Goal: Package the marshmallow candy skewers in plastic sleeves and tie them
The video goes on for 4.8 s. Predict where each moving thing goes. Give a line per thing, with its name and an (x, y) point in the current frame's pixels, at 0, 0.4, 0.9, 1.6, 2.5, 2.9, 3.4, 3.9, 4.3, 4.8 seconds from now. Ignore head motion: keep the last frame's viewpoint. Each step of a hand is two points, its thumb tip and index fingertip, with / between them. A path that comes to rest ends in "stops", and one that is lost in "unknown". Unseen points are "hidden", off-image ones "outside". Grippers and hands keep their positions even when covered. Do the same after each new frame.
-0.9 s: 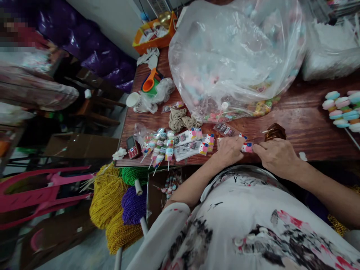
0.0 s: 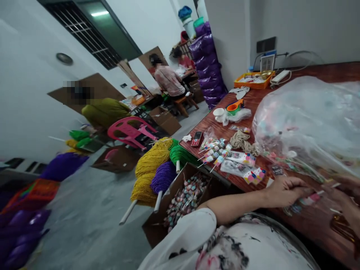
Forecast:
pastel marshmallow skewer: (307, 201) (296, 189) (306, 196) (285, 210) (281, 218) (277, 205) (295, 186) (290, 189) (294, 194) (299, 196)
printed clear plastic sleeve: (304, 202) (295, 191) (304, 199) (283, 211) (278, 217) (277, 205) (295, 186) (290, 189) (294, 194) (299, 196)
gold twist tie: hidden hidden hidden hidden hidden hidden hidden hidden (346, 201) (311, 196)
left hand: (321, 194)/(316, 196) (306, 179)/(304, 184) (315, 190)/(314, 200) (314, 211)/(295, 211) (307, 228)/(291, 228) (288, 210)/(284, 213) (306, 186)/(302, 191) (298, 192)/(292, 200) (304, 196)/(302, 202) (309, 199)/(310, 205)

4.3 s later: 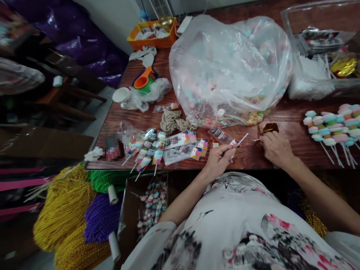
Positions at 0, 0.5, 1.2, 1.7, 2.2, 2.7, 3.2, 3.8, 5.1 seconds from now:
pastel marshmallow skewer: (229, 152) (233, 151) (232, 152) (235, 152) (230, 181) (228, 185) (223, 173) (229, 175) (230, 158)
printed clear plastic sleeve: (229, 152) (233, 151) (232, 152) (235, 152) (228, 181) (226, 185) (221, 172) (227, 174) (230, 159)
gold twist tie: (259, 133) (239, 146) (237, 146) (241, 148) (244, 172) (242, 185) (236, 175) (242, 177) (237, 153)
left hand: (235, 150)/(237, 154) (239, 150)/(242, 153) (237, 145)/(235, 155) (244, 152)/(244, 156) (247, 183)/(243, 181) (241, 196)/(240, 191) (235, 185)/(226, 179) (240, 179)/(235, 179) (239, 157)/(239, 158)
right hand: (266, 143)/(263, 145) (244, 149)/(235, 147) (242, 152)/(243, 149) (244, 154)/(245, 157) (253, 179)/(252, 182) (252, 191)/(244, 189) (243, 177)/(240, 179) (245, 175)/(239, 174) (241, 158)/(242, 164)

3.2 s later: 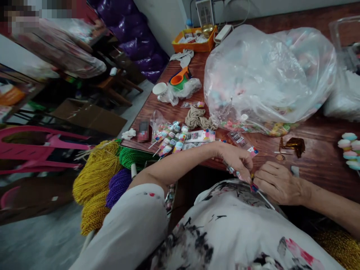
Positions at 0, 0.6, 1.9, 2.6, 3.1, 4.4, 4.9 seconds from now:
pastel marshmallow skewer: (239, 175) (245, 178) (248, 162) (246, 175) (243, 176) (243, 181) (254, 150)
printed clear plastic sleeve: (237, 174) (243, 177) (248, 163) (245, 175) (242, 176) (241, 181) (254, 150)
gold twist tie: (252, 180) (259, 184) (256, 159) (261, 174) (253, 173) hidden hidden
left hand: (251, 190)/(241, 182) (258, 185)/(250, 184) (259, 163)/(257, 164) (263, 170)/(255, 175) (255, 170)/(256, 170) (254, 180)/(255, 180) (252, 162)/(263, 145)
right hand: (260, 184)/(255, 185) (263, 183)/(255, 180) (260, 165)/(260, 171) (266, 166)/(263, 168) (260, 175)/(255, 175) (266, 179)/(253, 183) (268, 154)/(261, 158)

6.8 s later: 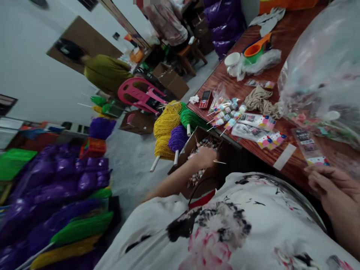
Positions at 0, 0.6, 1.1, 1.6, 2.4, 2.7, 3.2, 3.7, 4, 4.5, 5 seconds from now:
printed clear plastic sleeve: (310, 149) (310, 149) (338, 148) (348, 155) (338, 153) (338, 154) (326, 152) (334, 161) (336, 162) (327, 171) (325, 169)
pastel marshmallow skewer: hidden hidden hidden hidden outside outside outside outside outside (353, 191) (344, 183)
left hand: (217, 164)/(215, 165) (298, 159)/(295, 150) (335, 151)/(326, 154) (326, 167)/(334, 157) (319, 152)/(318, 156) (319, 155)/(320, 156) (321, 158)/(317, 159) (330, 167)/(324, 167) (332, 172)/(326, 170) (330, 200)/(333, 177) (325, 184)/(328, 176)

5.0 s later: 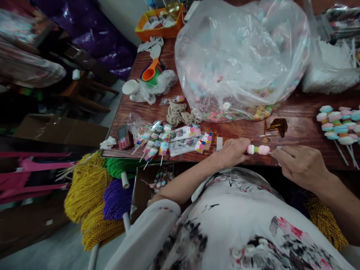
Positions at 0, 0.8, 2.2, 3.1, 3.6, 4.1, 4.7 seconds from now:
printed clear plastic sleeve: (237, 149) (249, 147) (250, 145) (242, 143) (235, 147) (240, 160) (243, 162)
pastel marshmallow skewer: (253, 149) (255, 148) (251, 144) (243, 140) (236, 145) (243, 159) (243, 162)
left hand: (248, 156)/(247, 149) (256, 159)/(268, 131) (259, 155)/(257, 144) (239, 135)/(244, 129) (241, 136)/(239, 145) (245, 161)/(241, 164) (247, 164)/(245, 165)

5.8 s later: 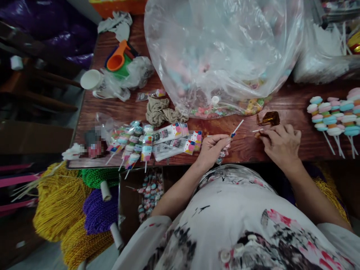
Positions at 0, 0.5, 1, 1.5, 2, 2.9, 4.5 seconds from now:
printed clear plastic sleeve: (224, 149) (232, 150) (228, 150) (236, 152) (222, 172) (241, 154) (148, 211)
pastel marshmallow skewer: (224, 148) (232, 149) (228, 150) (236, 151) (224, 172) (241, 153) (149, 211)
gold twist tie: (262, 133) (245, 139) (231, 139) (244, 144) (244, 169) (240, 141) (164, 214)
left hand: (233, 138)/(232, 141) (239, 142)/(239, 146) (237, 142)/(233, 150) (250, 149)/(242, 156) (244, 182)/(238, 180) (252, 166)/(243, 163) (158, 218)/(161, 207)
right hand: (264, 136)/(264, 134) (253, 145)/(248, 144) (240, 146)/(240, 134) (245, 153)/(246, 151) (254, 181)/(245, 184) (243, 145)/(246, 151) (209, 181)/(206, 179)

